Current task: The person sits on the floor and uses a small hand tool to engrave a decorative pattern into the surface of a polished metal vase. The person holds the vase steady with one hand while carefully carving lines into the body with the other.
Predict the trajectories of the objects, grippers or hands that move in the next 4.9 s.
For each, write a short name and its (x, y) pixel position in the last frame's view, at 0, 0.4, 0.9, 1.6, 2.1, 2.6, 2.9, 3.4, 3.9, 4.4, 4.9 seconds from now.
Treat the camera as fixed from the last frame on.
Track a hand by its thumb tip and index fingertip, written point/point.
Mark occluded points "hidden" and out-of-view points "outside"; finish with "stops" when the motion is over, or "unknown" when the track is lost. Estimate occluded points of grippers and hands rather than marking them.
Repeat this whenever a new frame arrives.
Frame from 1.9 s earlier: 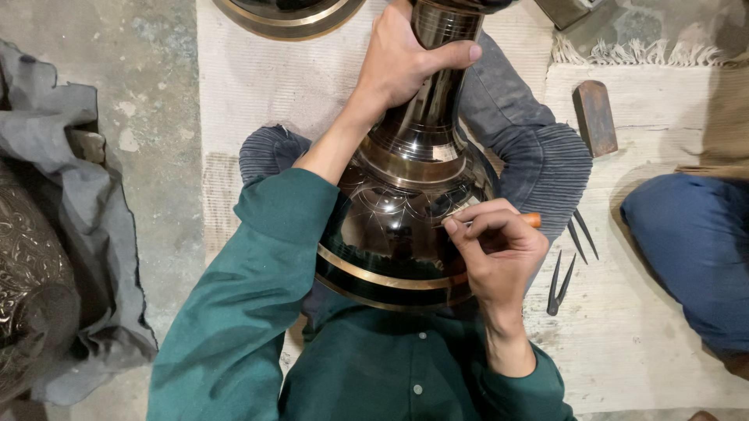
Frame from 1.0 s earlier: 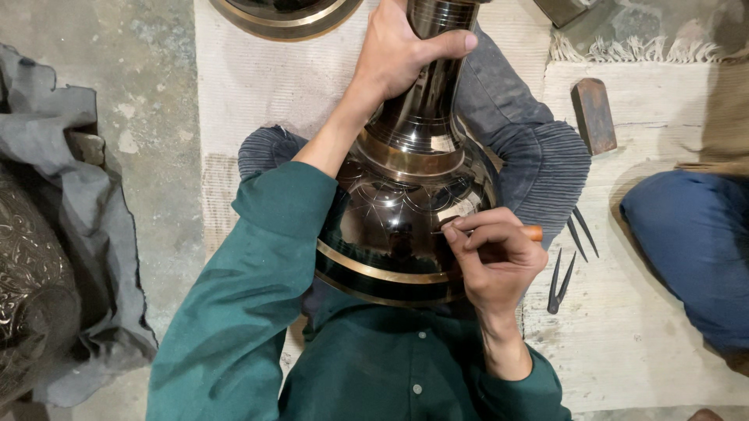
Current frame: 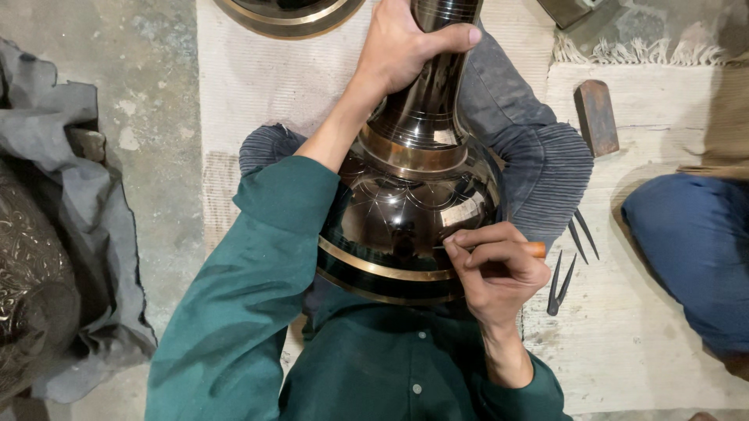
orange-handled engraving tool: (494, 247) (494, 251) (495, 253) (512, 239) (506, 231) (507, 229) (501, 225) (498, 225) (499, 228) (497, 227) (491, 227)
left hand: (472, 38)/(448, 5) (469, 35)/(446, 13) (469, 34)/(445, 13) (469, 29)/outside (472, 28)/outside (468, 33)/(434, 12) (465, 34)/(437, 19) (460, 29)/(440, 28) (463, 32)/(438, 30) (465, 32)/(441, 37) (464, 25)/(439, 37)
right hand: (452, 241)/(464, 258) (452, 244)/(466, 261) (453, 247)/(465, 264) (478, 231)/(490, 243) (464, 217)/(479, 213) (469, 213)/(477, 210) (467, 212)/(472, 214) (464, 211)/(470, 212) (465, 214)/(471, 215) (463, 215)/(467, 215) (458, 216)/(460, 219)

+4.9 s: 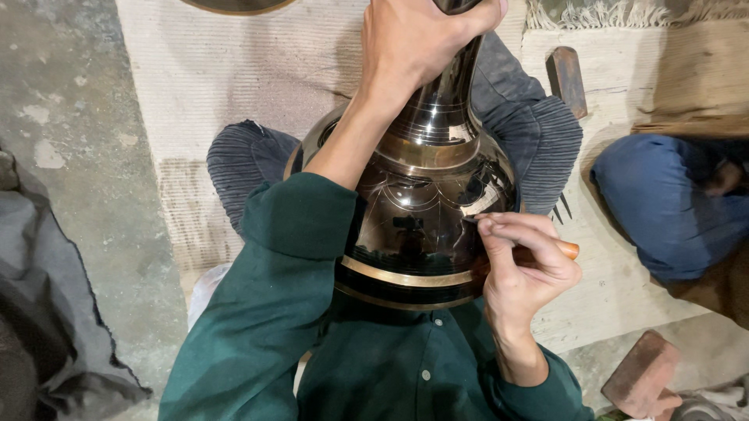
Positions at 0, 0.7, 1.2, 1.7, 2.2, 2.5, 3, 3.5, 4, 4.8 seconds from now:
polished dark metal vase with brass bands: (427, 157) (427, 156) (428, 155) (427, 155) (427, 153) (427, 154) (426, 153) (435, 149) (449, 154) (441, 153)
orange-handled engraving tool: (524, 235) (522, 241) (518, 245) (511, 249) (509, 252) (507, 256) (506, 258) (522, 256) (586, 240) (523, 284)
left hand: (500, 7)/(456, 11) (501, 4)/(459, 8) (501, 3)/(464, 14) (500, 0)/(464, 11) (501, 2)/(465, 10) (503, 3)/(463, 13) (500, 0)/(468, 10) (512, 1)/outside (534, 10)/outside (514, 21)/outside
right hand: (483, 221)/(491, 228) (482, 227)/(491, 232) (478, 234)/(484, 243) (470, 243)/(477, 253) (466, 247)/(475, 255) (465, 254)/(473, 263) (464, 256)/(471, 266) (481, 258)/(486, 267) (542, 263)/(557, 224) (480, 281)/(493, 263)

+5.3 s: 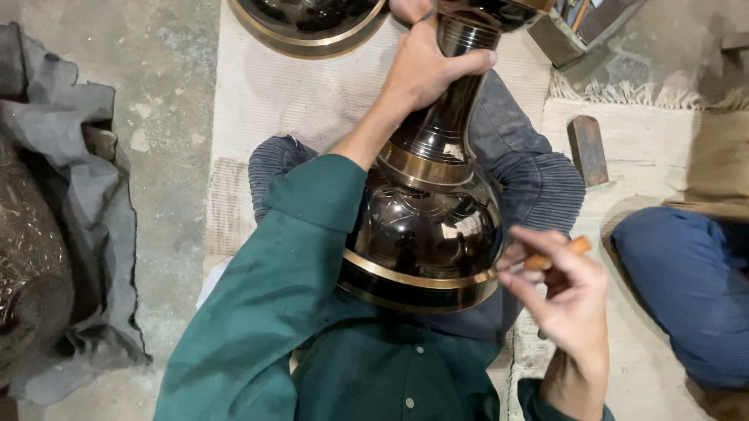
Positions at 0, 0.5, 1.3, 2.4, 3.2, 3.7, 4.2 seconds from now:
orange-handled engraving tool: (541, 260) (466, 188) (474, 195) (482, 206) (487, 220) (492, 227) (494, 234)
right hand: (503, 275)/(512, 232) (430, 209)/(431, 175) (433, 208)/(449, 218) (439, 215)/(455, 228) (445, 224)/(459, 241) (450, 231)/(462, 247) (451, 236)/(465, 253)

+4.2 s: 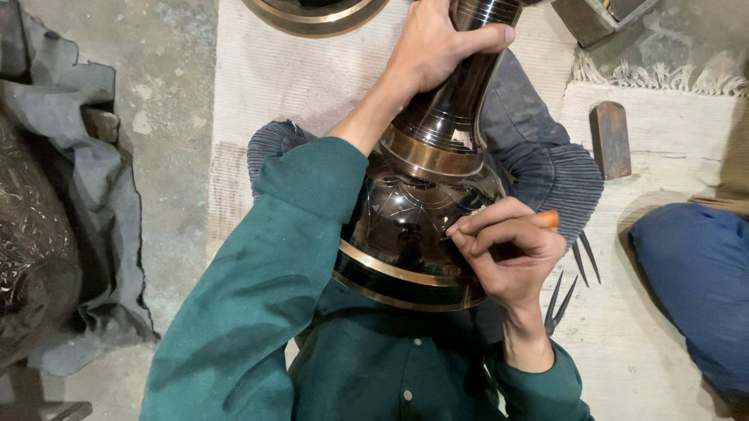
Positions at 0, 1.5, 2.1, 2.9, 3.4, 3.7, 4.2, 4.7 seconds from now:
orange-handled engraving tool: (502, 228) (508, 253) (553, 269) (485, 327) (552, 269) (511, 190) stops
left hand: (501, 40)/(481, 17) (505, 35)/outside (500, 36)/(482, 17) (474, 39)/(476, 22) (500, 51)/(484, 16) stops
right hand: (457, 229)/(471, 247) (462, 251)/(473, 269) (545, 271)/(532, 289) (486, 285)/(485, 302) (515, 280)/(521, 264) (466, 192)/(481, 169) (467, 190)/(473, 184) (466, 192)/(473, 194)

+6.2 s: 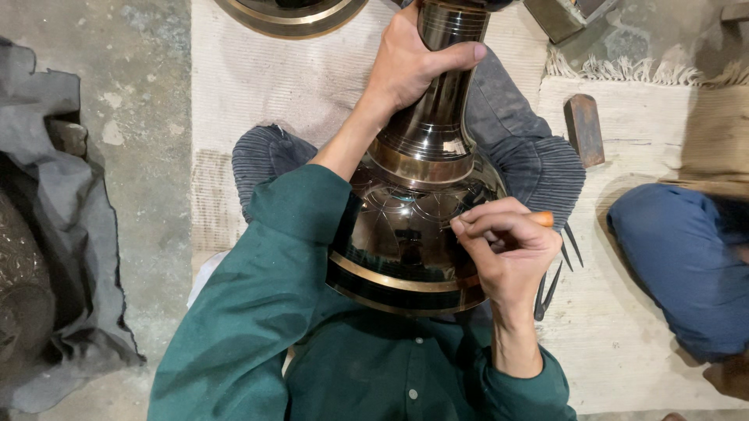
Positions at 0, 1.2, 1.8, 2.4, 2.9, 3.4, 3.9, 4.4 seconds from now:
orange-handled engraving tool: (501, 223) (499, 248) (497, 266) (510, 252) (507, 247) (505, 248) (504, 248) (497, 251)
right hand: (455, 223)/(467, 231) (454, 245)/(467, 255) (453, 260)/(465, 273) (462, 240)/(471, 239) (467, 230)/(477, 228) (468, 230)/(475, 228) (468, 232)/(475, 231) (463, 236)/(465, 234)

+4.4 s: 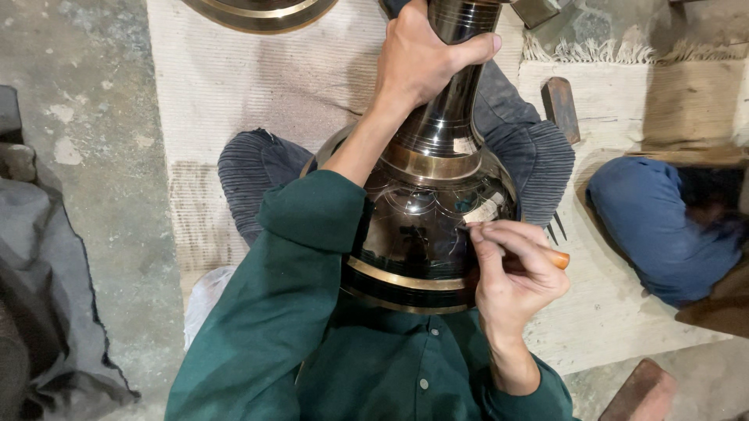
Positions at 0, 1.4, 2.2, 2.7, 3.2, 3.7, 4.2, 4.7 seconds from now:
orange-handled engraving tool: (516, 244) (505, 249) (501, 255) (497, 259) (492, 264) (493, 266) (576, 251) (550, 249)
left hand: (491, 45)/(455, 22) (492, 43)/(449, 4) (492, 43)/(457, 8) (493, 42)/(459, 7) (490, 44)/(459, 11) (492, 43)/(460, 7) (487, 41)/(453, 0) (488, 40)/(467, 4)
right hand: (478, 231)/(484, 229) (464, 238)/(470, 240) (458, 245)/(464, 249) (455, 253)/(459, 259) (450, 259)/(453, 263) (450, 262)/(454, 268) (528, 262)/(535, 255) (516, 249)/(525, 223)

